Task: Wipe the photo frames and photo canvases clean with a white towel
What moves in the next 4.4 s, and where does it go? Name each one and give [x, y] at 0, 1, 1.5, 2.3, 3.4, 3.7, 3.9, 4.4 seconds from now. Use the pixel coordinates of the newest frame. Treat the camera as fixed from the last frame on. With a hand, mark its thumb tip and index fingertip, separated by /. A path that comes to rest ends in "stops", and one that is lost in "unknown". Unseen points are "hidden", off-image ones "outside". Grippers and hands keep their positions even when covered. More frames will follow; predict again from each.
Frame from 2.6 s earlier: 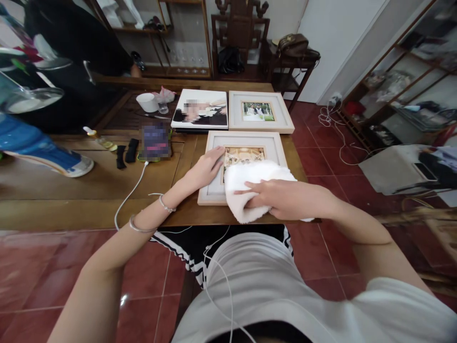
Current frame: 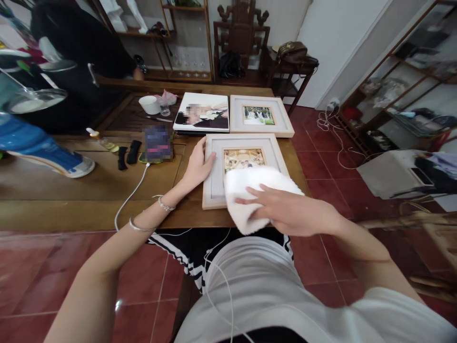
white towel: [261, 197] [305, 199] [306, 206] stops
wooden frame with golden-toned wedding photo: [246, 167] [247, 131] [247, 110] [316, 104] [297, 109] [278, 118] [272, 118] [260, 114]
wooden frame with green garden wedding photo: [258, 115] [258, 115] [258, 115] [258, 115] [234, 172] [216, 178] stops
right hand: [276, 212]/[249, 221] [319, 224]/[307, 228] [342, 122]/[311, 128] [358, 135]/[360, 124] [336, 126]/[338, 117] [308, 128]/[309, 121] [299, 128]/[302, 122] [284, 124]/[285, 120]

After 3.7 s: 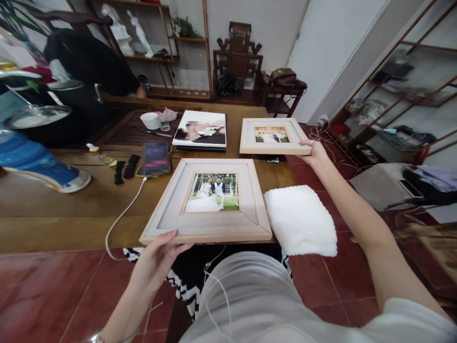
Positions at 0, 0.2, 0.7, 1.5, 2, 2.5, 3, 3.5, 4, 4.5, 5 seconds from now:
white towel: [301, 220] [301, 220] [301, 220] [301, 220] [298, 217] [314, 193] [286, 188] [311, 143] [263, 147] [271, 204] [265, 154]
wooden frame with golden-toned wedding photo: [272, 134] [267, 134] [255, 130] stops
wooden frame with green garden wedding photo: [213, 192] [214, 193] [216, 192] [219, 187] [219, 187] [230, 185] [237, 184] stops
left hand: [181, 234]/[171, 232] [181, 235]/[172, 230] [183, 229]/[181, 219] [172, 214]/[180, 203] [181, 215]/[179, 206] [200, 220]/[193, 217] [209, 199]/[199, 180] [216, 192]/[218, 179] [217, 194]/[222, 183] [215, 192]/[217, 179] [215, 192]/[218, 180]
right hand: [300, 144]/[301, 138] [292, 143]/[294, 138] [277, 140]/[278, 136] [274, 140]/[278, 134] [297, 250]/[283, 211] [312, 209]/[304, 185] [300, 202]/[287, 199] [303, 171]/[295, 170] [269, 164]/[253, 159] [276, 227]/[255, 218] [258, 171]/[250, 162]

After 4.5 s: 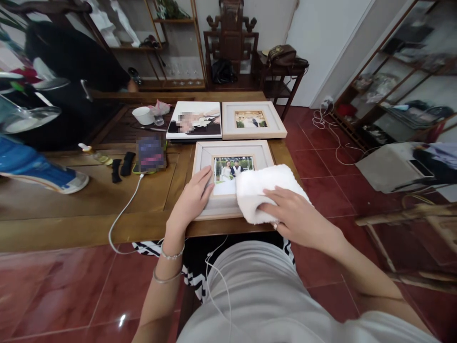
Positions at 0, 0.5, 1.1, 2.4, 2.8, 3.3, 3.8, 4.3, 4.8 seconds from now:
white towel: [271, 192] [264, 142] [269, 172] [260, 147] [270, 199] [259, 141] [265, 179] [261, 164] [267, 187]
right hand: [276, 216]/[255, 208] [257, 160]/[248, 152] [266, 188]/[254, 181] [260, 166]/[243, 163] [289, 220]/[258, 221] [258, 160]/[243, 153] [266, 197]/[246, 188] [259, 183]/[244, 179] [276, 210]/[256, 210]

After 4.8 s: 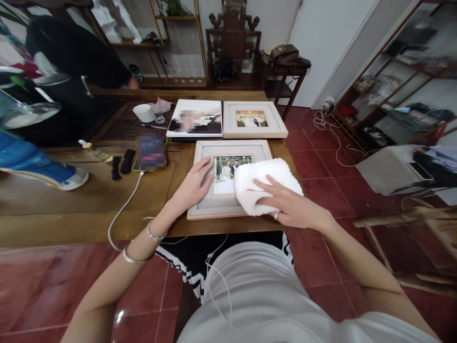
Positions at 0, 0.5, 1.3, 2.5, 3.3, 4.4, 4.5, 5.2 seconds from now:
white towel: [267, 187] [263, 144] [260, 141] [256, 183] [241, 158] [248, 188] [264, 185] [223, 143]
right hand: [276, 211]/[256, 210] [259, 162]/[246, 155] [260, 160]/[244, 154] [260, 201]/[236, 203] [240, 178]/[221, 175] [245, 211]/[228, 211] [264, 209]/[247, 210] [231, 157]/[211, 154]

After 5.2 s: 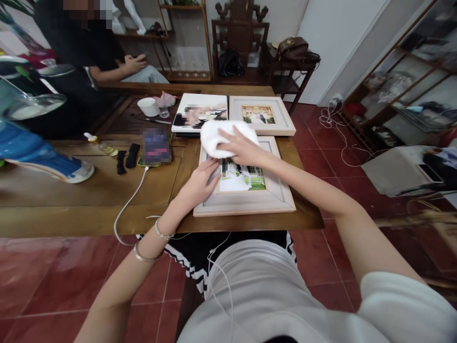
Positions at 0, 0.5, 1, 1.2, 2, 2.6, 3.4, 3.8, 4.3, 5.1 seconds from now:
white towel: [229, 139] [274, 139] [300, 186] [295, 194] [275, 202] [263, 148] [259, 143] [268, 205] [264, 136] [262, 146]
right hand: [237, 154]/[216, 150] [273, 151]/[256, 154] [304, 204]/[281, 206] [305, 215]/[275, 213] [279, 227]/[254, 221] [253, 168]/[241, 160] [250, 163]/[238, 155] [270, 228]/[248, 227] [257, 153]/[243, 146] [254, 161]/[241, 152]

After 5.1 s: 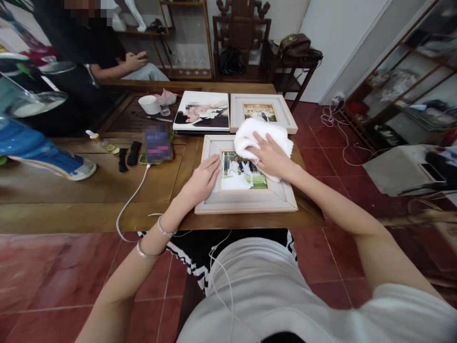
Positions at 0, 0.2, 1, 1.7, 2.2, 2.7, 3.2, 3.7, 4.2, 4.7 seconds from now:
white towel: [263, 144] [259, 140] [259, 142] [261, 177] [240, 170] [288, 179] [247, 120] [265, 140] [299, 189] [280, 140]
left hand: [220, 170]/[225, 160] [219, 170]/[224, 160] [219, 171]/[224, 161] [220, 171]/[225, 160] [216, 172]/[220, 149] [223, 174]/[225, 159] stops
right hand: [255, 159]/[242, 150] [250, 159]/[236, 153] [250, 158]/[237, 148] [255, 190]/[237, 185] [231, 192]/[216, 190] [294, 205]/[275, 208] [250, 148]/[232, 140] [267, 154]/[248, 153] [308, 211]/[282, 212] [277, 160]/[260, 149]

